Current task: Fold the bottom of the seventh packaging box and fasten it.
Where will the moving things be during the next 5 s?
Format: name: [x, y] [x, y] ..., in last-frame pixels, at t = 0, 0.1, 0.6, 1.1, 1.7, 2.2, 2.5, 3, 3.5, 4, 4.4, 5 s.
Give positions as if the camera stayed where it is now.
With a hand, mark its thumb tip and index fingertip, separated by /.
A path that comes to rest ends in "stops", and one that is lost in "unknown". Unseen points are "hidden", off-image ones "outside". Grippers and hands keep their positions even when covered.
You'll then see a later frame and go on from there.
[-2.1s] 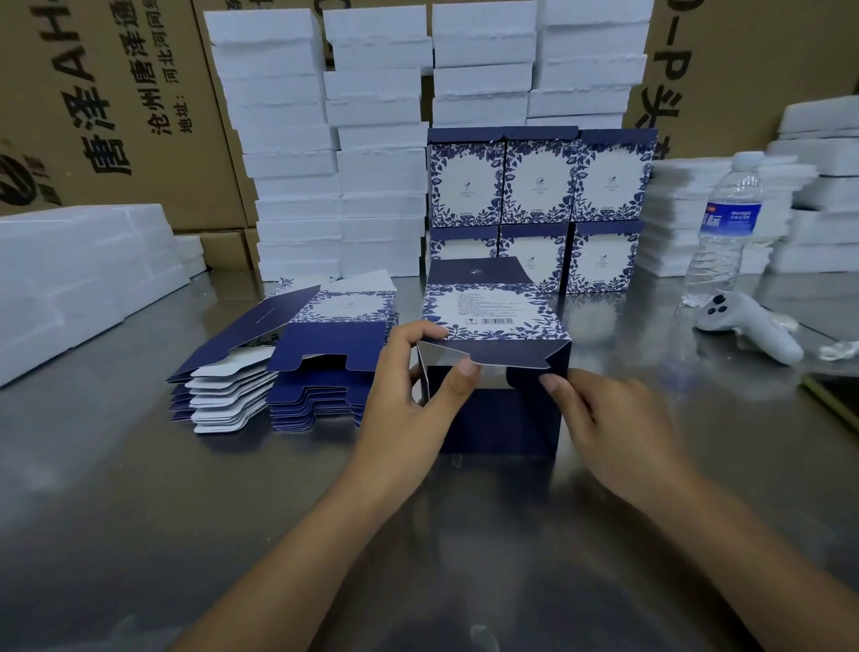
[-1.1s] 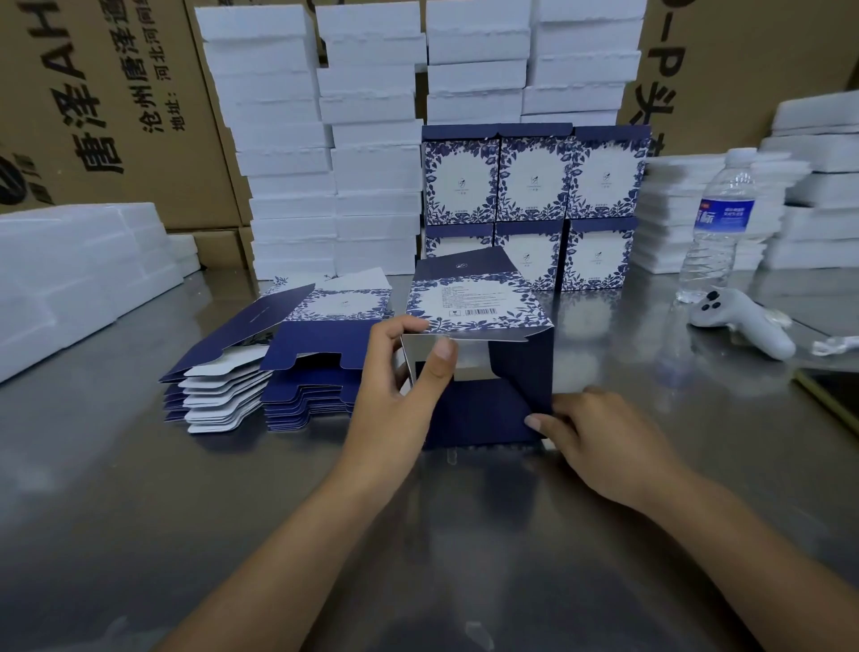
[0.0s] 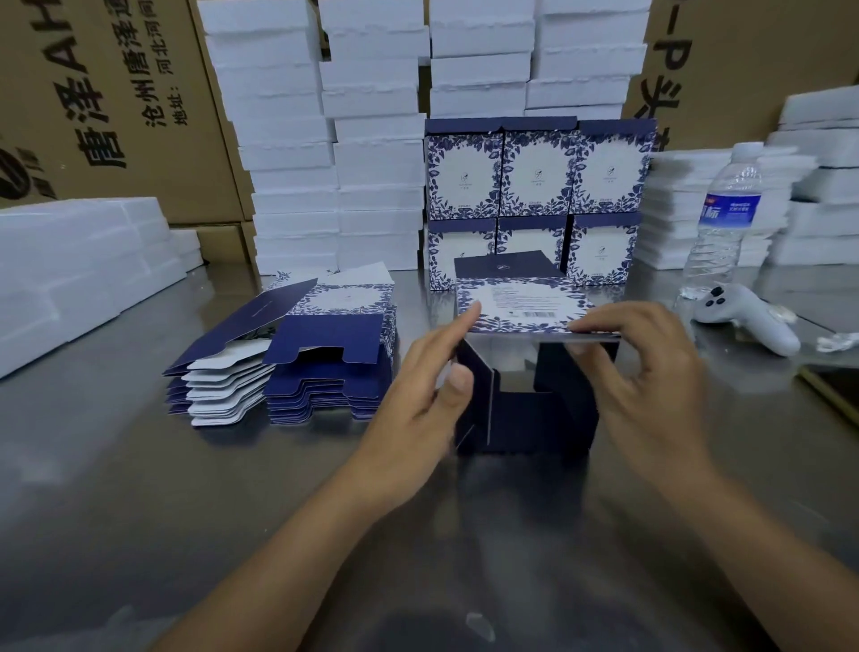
navy and white floral packaging box: [526, 356] [530, 358] [516, 367] [512, 369] [513, 364] [514, 362] [517, 360] [521, 358] [517, 361] [521, 359] [513, 379] [505, 376]
left hand: [481, 366]/[484, 298] [492, 367]/[482, 298] [467, 367]/[429, 399] [451, 357]/[417, 395] [469, 375]/[427, 406] [473, 404]/[434, 424] [470, 422]/[438, 439] [467, 434]/[438, 448] [458, 333]/[462, 307] [480, 365]/[476, 344] [513, 367]/[518, 345] [490, 355]/[503, 343]
right hand: [565, 333]/[566, 322] [585, 320]/[578, 324] [579, 324]/[580, 341] [572, 331]/[555, 337] [566, 330]/[560, 339] [567, 331]/[556, 337] [570, 328]/[555, 337] [581, 321]/[564, 333] [567, 321]/[555, 343] [519, 358]/[528, 337] [516, 362]/[516, 347] [520, 356]/[521, 349]

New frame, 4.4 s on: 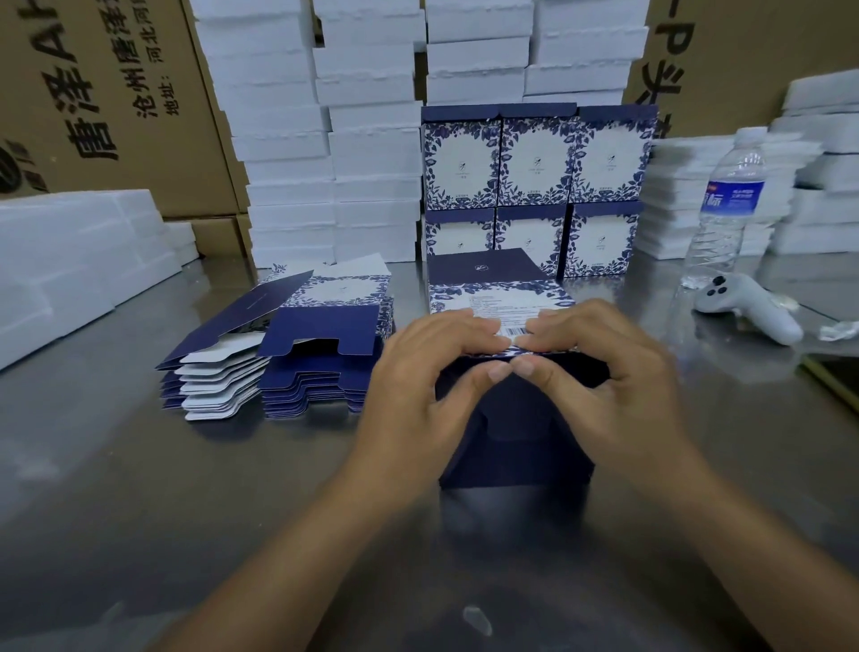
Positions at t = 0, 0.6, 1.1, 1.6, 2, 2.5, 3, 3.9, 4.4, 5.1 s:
navy and white floral packaging box: [510, 370] [502, 367] [500, 363] [498, 359] [496, 356] [496, 355] [503, 355] [512, 345] [495, 358] [531, 289]
left hand: [510, 358]/[515, 335] [486, 346]/[500, 333] [468, 345]/[473, 332] [452, 338]/[475, 328] [437, 333]/[468, 327] [432, 328]/[468, 323] [481, 376]/[445, 285] [475, 356]/[444, 269] [428, 322]/[419, 262] [437, 320]/[440, 297]
right hand: [513, 353]/[513, 337] [517, 346]/[518, 339] [531, 341]/[531, 337] [558, 327]/[541, 315] [575, 319]/[552, 311] [584, 316]/[547, 309] [499, 400]/[553, 302] [511, 372]/[572, 286] [577, 313]/[561, 279] [526, 348]/[635, 240]

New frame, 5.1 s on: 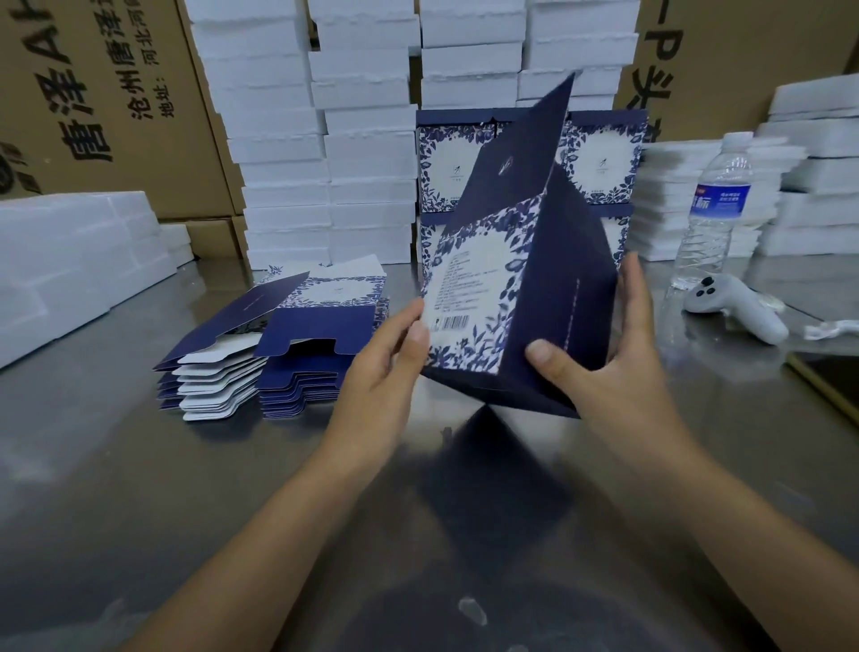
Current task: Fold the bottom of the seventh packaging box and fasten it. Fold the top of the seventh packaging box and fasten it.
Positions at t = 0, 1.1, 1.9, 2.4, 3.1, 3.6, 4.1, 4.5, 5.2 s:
navy and white floral packaging box: [523, 289] [518, 296] [487, 326] [493, 344] [476, 338] [477, 335] [488, 350] [482, 338] [486, 353]
left hand: [433, 320]/[436, 298] [500, 402]/[424, 232] [445, 339]/[435, 317] [463, 327]/[446, 325] [457, 330]/[407, 266] [435, 311]/[420, 291] [438, 326]/[452, 285] [445, 317]/[454, 338] [435, 310]/[440, 340]
right hand: [519, 347]/[624, 242] [497, 365]/[500, 321] [463, 312]/[470, 322] [486, 361]/[493, 369] [436, 230]/[438, 268] [479, 299]/[473, 258] [493, 293]/[482, 280] [447, 328]/[456, 341] [479, 331]/[494, 360]

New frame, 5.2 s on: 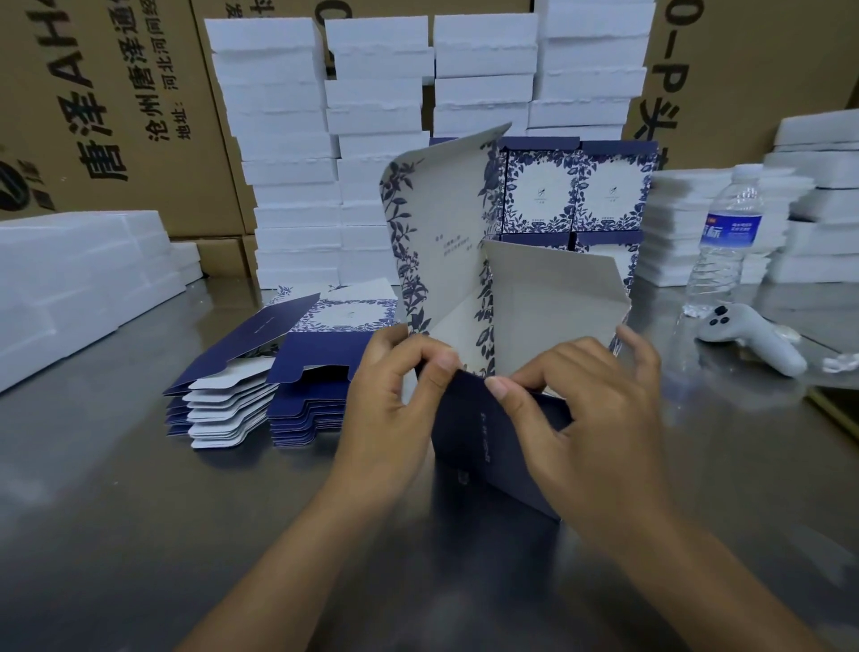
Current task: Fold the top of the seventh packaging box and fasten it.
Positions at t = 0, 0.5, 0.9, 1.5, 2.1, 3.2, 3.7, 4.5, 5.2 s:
navy and white floral packaging box: [510, 390] [498, 403] [496, 413] [500, 430] [485, 424] [498, 432] [509, 436] [515, 438] [516, 437]
left hand: [458, 345]/[462, 375] [432, 331]/[438, 361] [407, 333]/[411, 354] [439, 337]/[436, 330] [395, 328]/[405, 297] [412, 359]/[442, 316] [426, 358]/[452, 311] [435, 346]/[450, 315] [423, 344]/[443, 317]
right hand: [504, 368]/[518, 398] [531, 360]/[545, 404] [542, 365]/[554, 411] [571, 372]/[537, 378] [558, 346]/[555, 389] [546, 341]/[581, 333] [532, 317]/[565, 323] [548, 344]/[606, 371] [570, 385]/[586, 429]

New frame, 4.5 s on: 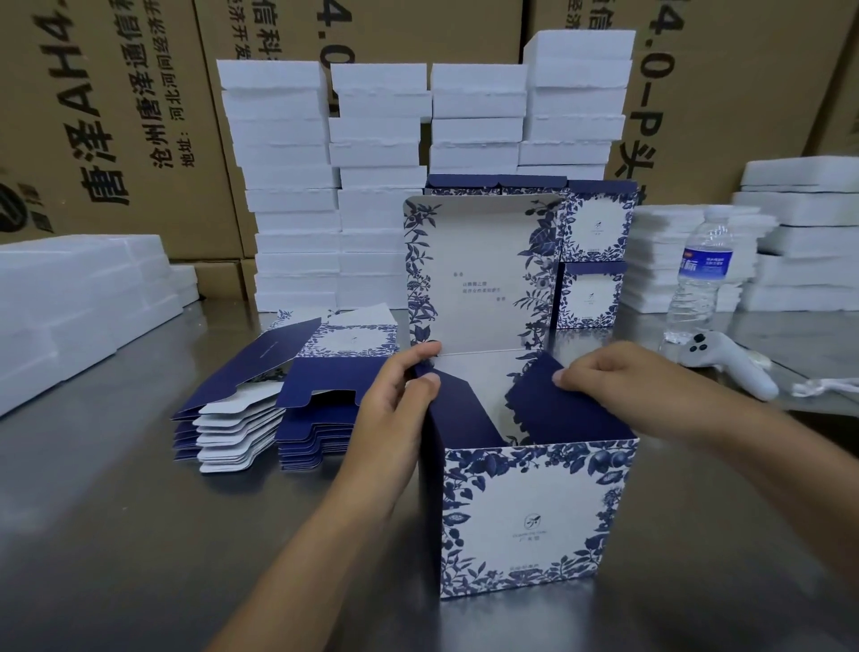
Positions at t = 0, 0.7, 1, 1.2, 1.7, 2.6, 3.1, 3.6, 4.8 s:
navy and white floral packaging box: [518, 460] [520, 460] [518, 462] [517, 458] [525, 462] [529, 475] stops
left hand: [443, 373]/[457, 346] [431, 372]/[450, 347] [430, 374]/[449, 346] [434, 368]/[428, 317] [432, 357]/[439, 362] [458, 357]/[464, 372] [475, 352]/[472, 369] [472, 348]/[469, 369] [453, 344]/[444, 376]
right hand: [546, 372]/[600, 399] [569, 412]/[582, 452] [572, 431]/[623, 452] [566, 407]/[606, 433] [536, 306]/[523, 348] [466, 344]/[481, 368] [474, 347]/[488, 367] [495, 350]/[509, 370] [553, 342]/[553, 378]

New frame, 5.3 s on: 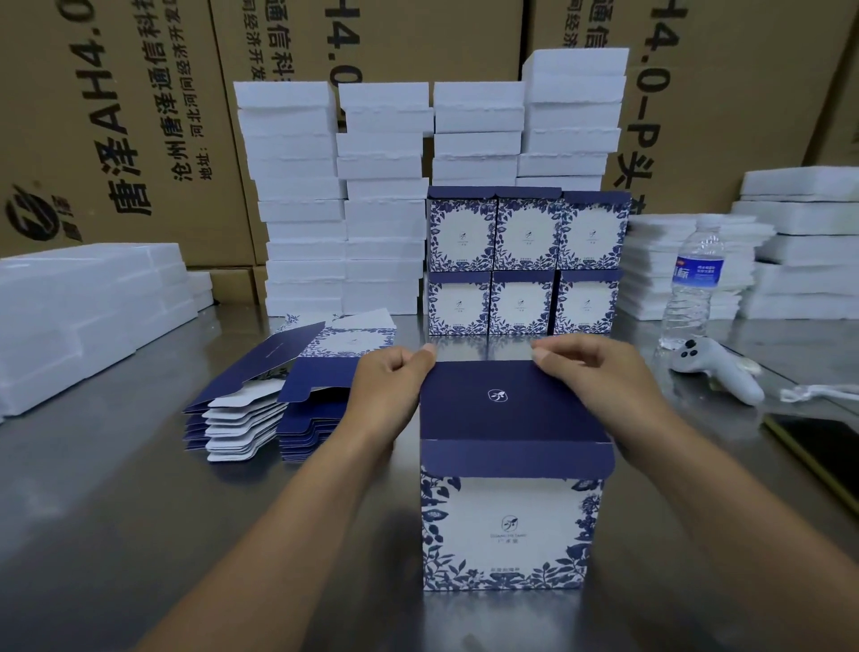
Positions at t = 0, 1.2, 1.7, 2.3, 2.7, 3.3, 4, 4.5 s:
navy and white floral packaging box: [509, 470] [484, 402] [486, 406] [483, 405] [482, 405] [489, 406] [589, 345] hidden
left hand: [434, 344]/[423, 377] [470, 373]/[471, 368] [447, 373]/[455, 366] [444, 370]/[452, 365] [437, 369]/[446, 353] [443, 375]/[458, 363] [485, 438]/[470, 458] unknown
right hand: [531, 350]/[524, 357] [496, 375]/[493, 360] [512, 369]/[509, 362] [528, 363]/[523, 354] [543, 361]/[525, 355] [500, 401]/[519, 350] [557, 354]/[608, 306] unknown

